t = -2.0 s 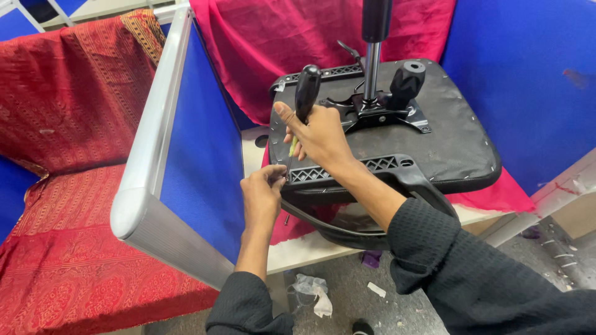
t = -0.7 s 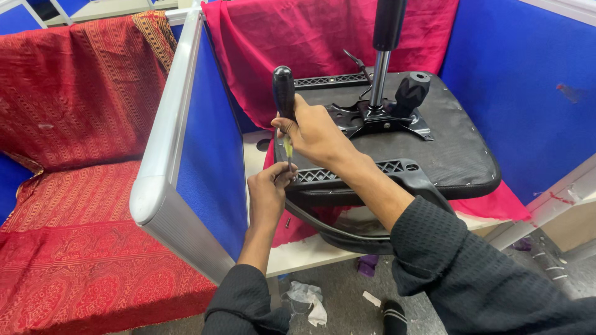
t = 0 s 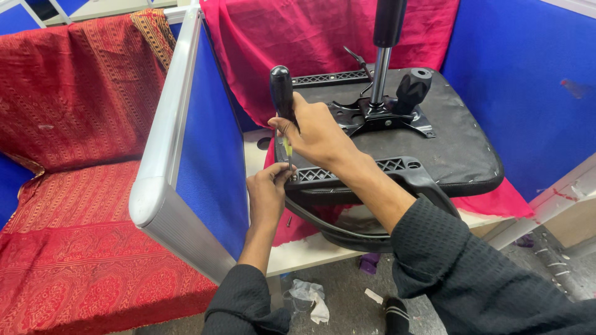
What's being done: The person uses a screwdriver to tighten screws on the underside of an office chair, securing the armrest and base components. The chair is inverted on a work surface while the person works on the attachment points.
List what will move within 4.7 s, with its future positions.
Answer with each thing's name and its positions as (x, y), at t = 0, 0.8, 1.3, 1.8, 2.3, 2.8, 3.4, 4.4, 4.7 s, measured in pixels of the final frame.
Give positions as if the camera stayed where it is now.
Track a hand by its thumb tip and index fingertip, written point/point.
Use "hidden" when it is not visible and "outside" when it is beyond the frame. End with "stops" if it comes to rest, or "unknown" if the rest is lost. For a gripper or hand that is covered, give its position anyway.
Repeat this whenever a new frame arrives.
black-handled screwdriver: (284, 112) (279, 119) (281, 110) (278, 115) (270, 107) (275, 110) (293, 112) (288, 111) (291, 106)
left hand: (290, 170)/(291, 164) (288, 169)/(294, 156) (286, 167)/(294, 171) (285, 170)/(292, 174) (283, 170)/(291, 170) (284, 173)/(292, 157) (297, 170)/(297, 168) (289, 171)/(296, 170) (292, 164)/(298, 154)
right hand: (273, 120)/(285, 107) (272, 130)/(274, 125) (266, 122)/(281, 114) (265, 124)/(277, 115) (255, 118)/(265, 108) (263, 121)/(272, 111) (277, 127)/(286, 114) (277, 127)/(278, 126) (278, 122)/(281, 123)

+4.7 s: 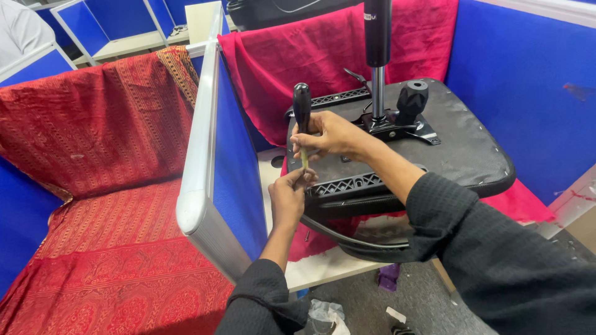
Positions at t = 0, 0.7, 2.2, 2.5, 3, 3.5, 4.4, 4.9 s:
black-handled screwdriver: (303, 126) (302, 121) (303, 125) (300, 126) (279, 132) (287, 126) (298, 122) (295, 115)
left hand: (305, 179)/(311, 169) (299, 182)/(308, 183) (302, 179)/(309, 175) (306, 178)/(308, 179) (297, 185)/(298, 185) (300, 182)/(303, 181) (300, 182)/(304, 181) (302, 179)/(306, 177)
right hand: (292, 141)/(295, 141) (282, 120)/(298, 133) (294, 134)/(292, 128) (291, 140)/(291, 132) (263, 125)/(274, 124) (265, 110)/(276, 123) (278, 102)/(288, 113) (277, 95)/(292, 101)

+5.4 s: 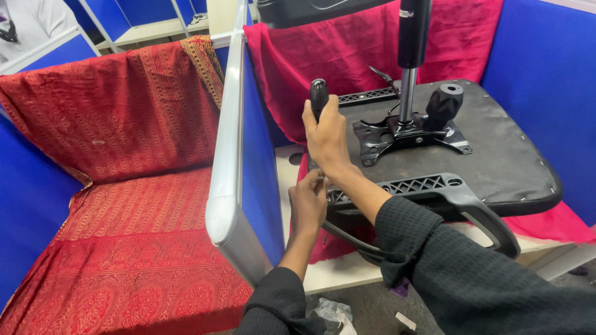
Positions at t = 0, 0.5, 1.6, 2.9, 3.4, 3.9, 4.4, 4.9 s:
black-handled screwdriver: (320, 119) (322, 123) (324, 128) (321, 123) (329, 123) (331, 125) (323, 126) (316, 127)
left hand: (325, 179)/(325, 173) (329, 180)/(334, 185) (333, 184)/(341, 183) (333, 181)/(341, 183) (334, 183)/(343, 176) (334, 185)/(343, 183) stops
right hand: (305, 101)/(317, 109) (300, 100)/(313, 106) (299, 100)/(312, 107) (296, 94)/(309, 104) (307, 93)/(318, 102) (310, 95)/(320, 102) (302, 96)/(314, 108) (301, 115)/(307, 110)

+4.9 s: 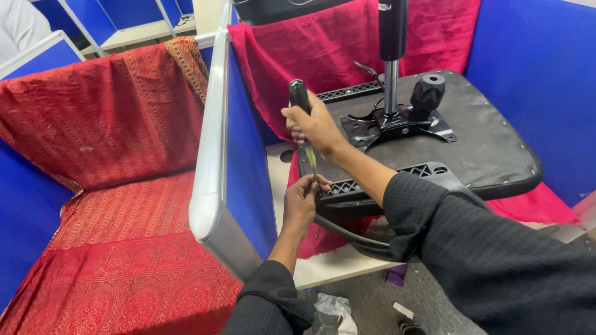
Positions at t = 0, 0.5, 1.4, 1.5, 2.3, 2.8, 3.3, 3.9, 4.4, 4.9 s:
black-handled screwdriver: (304, 123) (309, 122) (318, 117) (317, 117) (323, 116) stops
left hand: (320, 181)/(328, 181) (320, 183)/(329, 185) (324, 179)/(331, 179) (323, 179)/(330, 181) (320, 181)/(328, 184) (323, 183)/(329, 171) (323, 182)/(331, 174) (324, 184)/(331, 176) (325, 183)/(332, 176) (322, 173)/(329, 168)
right hand: (287, 110)/(294, 106) (287, 104)/(296, 113) (297, 98)/(314, 103) (297, 99)/(313, 104) (303, 97)/(311, 107) (298, 100)/(309, 106) (295, 105)/(309, 109) (304, 109)/(311, 110) stops

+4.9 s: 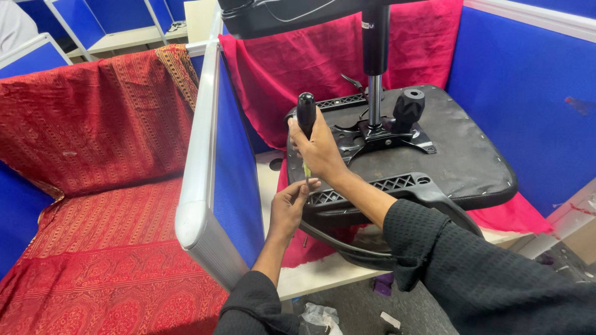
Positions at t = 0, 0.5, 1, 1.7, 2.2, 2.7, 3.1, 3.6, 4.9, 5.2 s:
black-handled screwdriver: (306, 132) (307, 132) (281, 139) (300, 133) (301, 132) (292, 135) (293, 133) (291, 133) stops
left hand: (308, 184)/(315, 179) (303, 189)/(313, 189) (301, 188)/(310, 192) (305, 186)/(314, 187) (305, 187)/(313, 191) (302, 186)/(310, 190) (302, 186)/(309, 190) (300, 188)/(308, 192) (302, 189)/(311, 193) (306, 188)/(313, 189)
right hand: (290, 122)/(296, 122) (294, 131)/(301, 126) (271, 152)/(273, 139) (278, 112)/(287, 114) (282, 116)/(290, 119) (271, 121)/(284, 126) (278, 116)/(285, 123) (266, 111)/(277, 120) (259, 121)/(277, 122) (260, 108)/(275, 115)

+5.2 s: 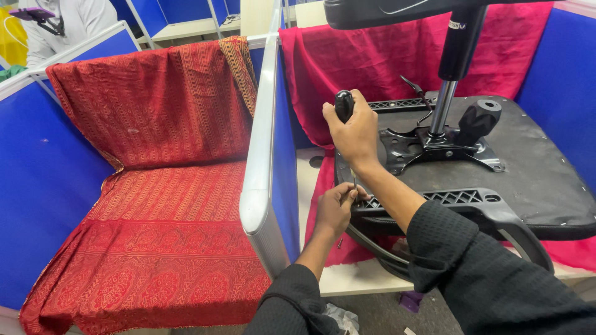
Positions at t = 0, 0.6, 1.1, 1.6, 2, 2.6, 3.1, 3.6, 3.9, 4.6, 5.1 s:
black-handled screwdriver: (348, 132) (362, 127) (364, 131) (361, 130) (354, 135) (358, 135) (359, 132) (359, 133) (366, 130) (353, 130) (343, 134)
right hand: (327, 103)/(341, 112) (342, 95)/(355, 102) (350, 97)/(361, 104) (345, 98)/(357, 105) (336, 112)/(348, 113) (343, 107)/(352, 109) (344, 103)/(352, 106) (344, 108)/(353, 110) (352, 102)/(360, 106) (338, 97)/(346, 109) (326, 104)/(337, 121)

